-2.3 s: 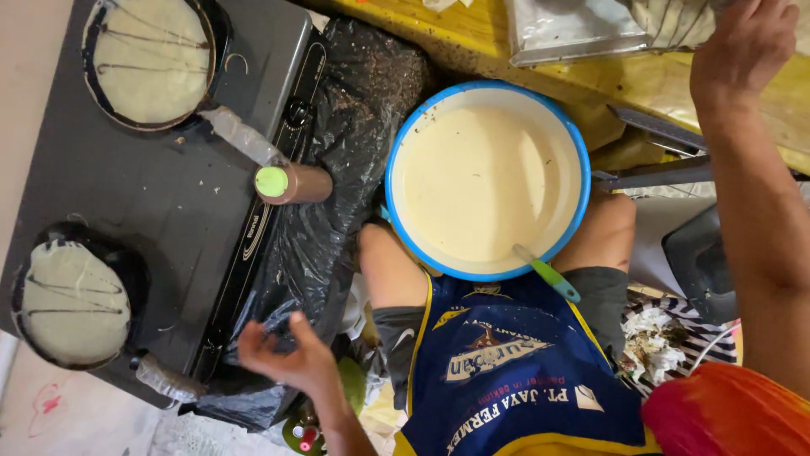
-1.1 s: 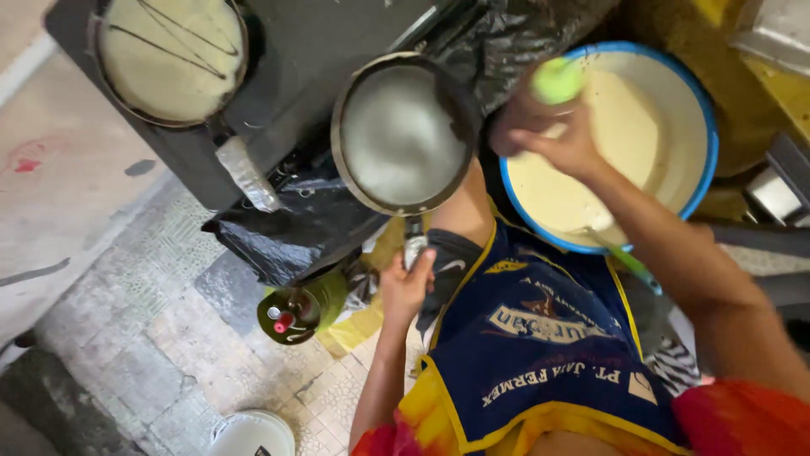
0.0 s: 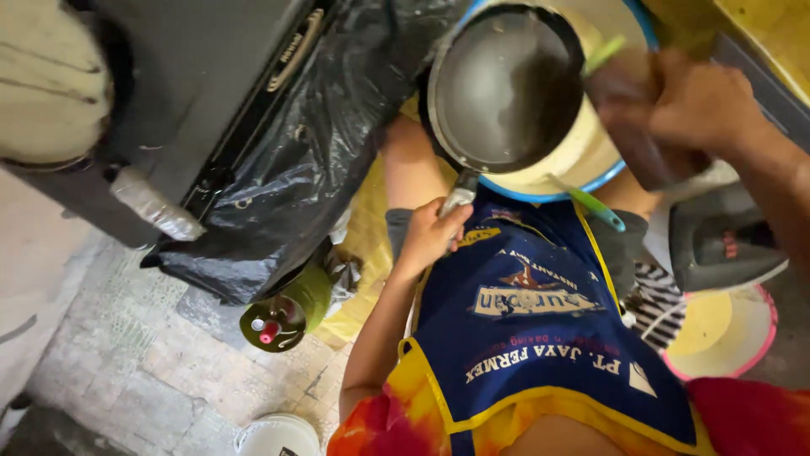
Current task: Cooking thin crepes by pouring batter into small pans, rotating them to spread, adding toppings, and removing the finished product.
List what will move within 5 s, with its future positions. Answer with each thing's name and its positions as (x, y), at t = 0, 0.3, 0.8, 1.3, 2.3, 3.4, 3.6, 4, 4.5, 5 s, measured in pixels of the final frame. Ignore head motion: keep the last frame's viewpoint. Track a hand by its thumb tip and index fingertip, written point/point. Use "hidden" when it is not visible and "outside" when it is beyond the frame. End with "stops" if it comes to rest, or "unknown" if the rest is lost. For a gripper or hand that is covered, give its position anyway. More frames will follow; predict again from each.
small black crepe pan with wrapped handle: (506, 89) (236, 96) (461, 94) (523, 102) (512, 49) (599, 106) (594, 95) (594, 93) (576, 96) (543, 68)
chocolate squeeze bottle with green cap: (643, 114) (417, 16) (345, 21) stops
ladle with green handle: (582, 199) (582, 199) (611, 167) (646, 128) (651, 54) (627, 104) (674, 93) (676, 88) (620, 144) (595, 168)
left hand: (466, 207)/(459, 217) (373, 236)/(358, 244) (441, 233)/(415, 236) (459, 194)/(433, 203) (455, 140)/(460, 159) (518, 185)/(498, 196) (507, 191)/(492, 196) (505, 193)/(495, 197) (469, 188)/(452, 174) (466, 179)/(448, 174)
right hand: (596, 115)/(644, 76) (396, 62)/(414, 3) (546, 175)/(556, 148) (696, 158)/(694, 159) (711, 133)/(718, 94) (670, 171)/(687, 140) (705, 170)/(725, 142) (709, 169)/(735, 136) (650, 191)/(665, 186) (630, 213)/(619, 190)

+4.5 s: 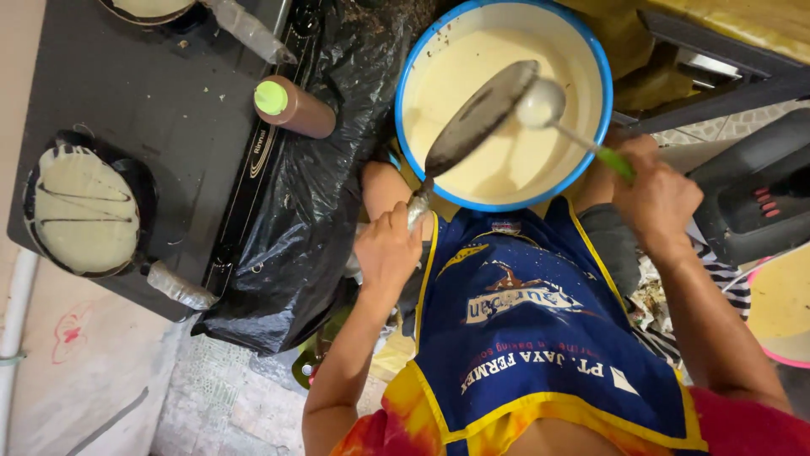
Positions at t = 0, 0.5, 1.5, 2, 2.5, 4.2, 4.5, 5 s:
small black crepe pan with wrapped handle: (481, 118) (453, 101) (454, 94) (414, 36) outside outside stops
small black crepe pan with wrapped handle: (152, 5) (152, 5) (178, 20) (191, 27) hidden hidden outside outside
ladle with green handle: (580, 137) (560, 165) (553, 202) stops
left hand: (421, 216)/(404, 208) (422, 209)/(409, 207) (424, 198)/(417, 191) (399, 161)/(411, 175) (197, 48)/(218, 65) (406, 201)/(395, 216) (470, 98)/(441, 58) (370, 116)/(355, 117)
right hand: (620, 175)/(636, 166) (603, 201)/(588, 181) (475, 146)/(483, 148) (200, 5)/(209, 19) unknown

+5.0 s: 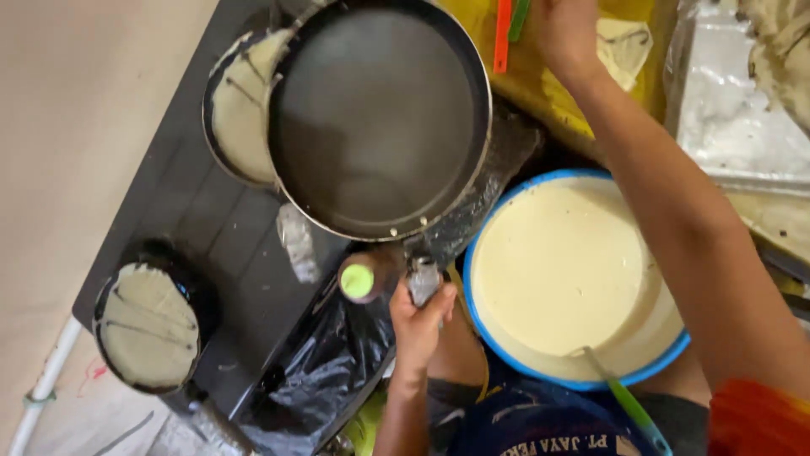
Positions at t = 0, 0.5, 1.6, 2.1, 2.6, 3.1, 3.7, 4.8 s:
small black crepe pan with wrapped handle: (378, 117) (484, 122) outside outside outside outside outside (222, 331)
green plastic spatula: (520, 18) (592, 33) outside outside outside outside outside (577, 258)
left hand: (454, 288)/(438, 284) (482, 274)/(478, 292) outside outside outside outside outside (309, 396)/(328, 400)

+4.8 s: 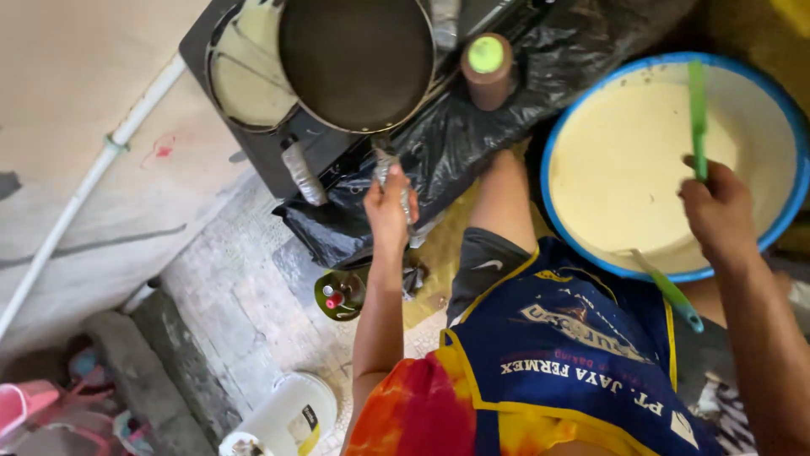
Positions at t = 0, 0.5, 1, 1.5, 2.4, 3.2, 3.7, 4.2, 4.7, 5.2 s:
small black crepe pan with wrapped handle: (357, 53) (364, 70) (384, 57) (374, 19) (388, 41) stops
small black crepe pan with wrapped handle: (251, 66) (251, 66) (251, 66) (216, 80) outside outside (628, 28) (540, 35) (323, 60) (451, 14)
green plastic spatula: (697, 124) (587, 26) (587, 26) (587, 26) (587, 26) (587, 26) (587, 26) (593, 27) (600, 28) (614, 3)
black stove knob: hidden hidden hidden hidden hidden (356, 177) (346, 171) (331, 176) hidden hidden
left hand: (396, 168)/(407, 184) (400, 169)/(411, 184) (417, 147)/(432, 159) (374, 147)/(414, 146) (506, 207)/(511, 216) (358, 174)/(365, 177) (352, 167)/(358, 178) (420, 197)/(427, 201) (436, 210)/(428, 196) (473, 192)/(465, 209)
right hand: (692, 185)/(690, 161) (563, 58)/(591, 13) (293, 191)/(320, 169) (280, 166)/(293, 179) outside outside (694, 149)/(663, 115) (624, 151)/(559, 183) (552, 85)/(546, 109) (597, 35)/(623, 13)

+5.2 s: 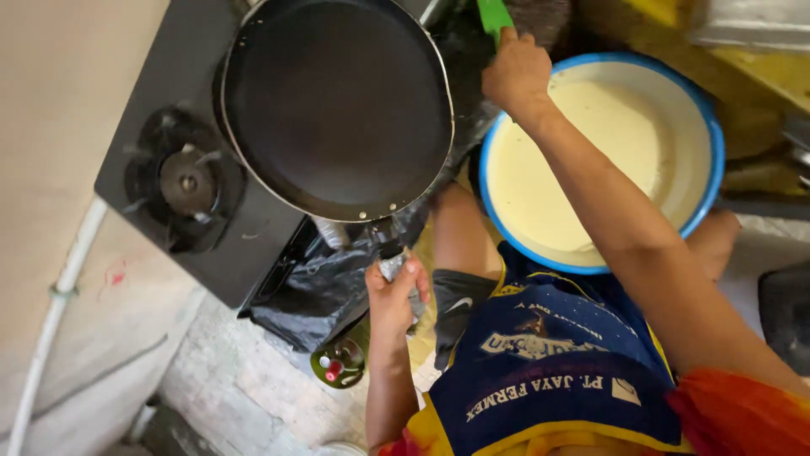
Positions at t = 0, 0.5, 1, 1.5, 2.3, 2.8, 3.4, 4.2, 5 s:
small black crepe pan with wrapped handle: (337, 106) (678, 140) (797, 407) (804, 411) (776, 383) (778, 389) (777, 387) outside outside
green plastic spatula: (497, 23) (802, 198) (745, 422) (737, 436) (703, 370) (716, 393) (720, 390) (701, 328) (791, 449)
left hand: (415, 260)/(414, 275) (592, 286)/(571, 303) (732, 396)/(696, 395) (733, 399)/(704, 403) (705, 397)/(677, 380) (719, 397)/(685, 373) (708, 380)/(683, 362) (722, 388)/(696, 396) (746, 394)/(707, 365)
right hand: (489, 63)/(504, 38) (786, 264)/outside (726, 444)/(743, 440) (718, 437)/(724, 438) (678, 380)/(679, 377) (709, 395)/(700, 389) (701, 408)/(699, 404) (710, 413)/(707, 408) outside

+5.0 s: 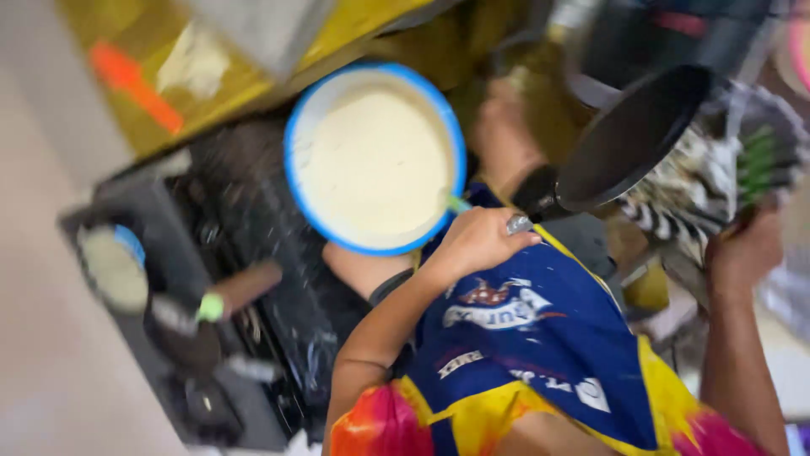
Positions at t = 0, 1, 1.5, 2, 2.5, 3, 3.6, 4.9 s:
small black crepe pan with wrapped handle: (114, 269) (114, 269) (114, 269) (109, 326) (45, 291) outside outside (195, 183)
small black crepe pan with wrapped handle: (633, 137) (163, 366) (172, 352) (176, 349) (158, 355) stops
green plastic spatula: (757, 171) (267, 167) (221, 183) (221, 183) (221, 183) (221, 183) (221, 183) (220, 136)
black stove knob: hidden hidden (212, 221) (198, 230) (198, 230) (198, 230) (198, 230) hidden
left hand: (534, 238)/(502, 240) (226, 384)/(247, 378) (227, 387)/(252, 366) (244, 378)/(254, 371) (217, 407)/(211, 423) (235, 322)/(221, 328) (269, 236)/(236, 230) (304, 256)/(306, 264)
right hand: (734, 223)/(734, 222) (323, 180)/(287, 158) (213, 219)/(221, 208) (162, 329)/(179, 310) (148, 268)/(152, 265) outside outside (292, 171)/(261, 146)

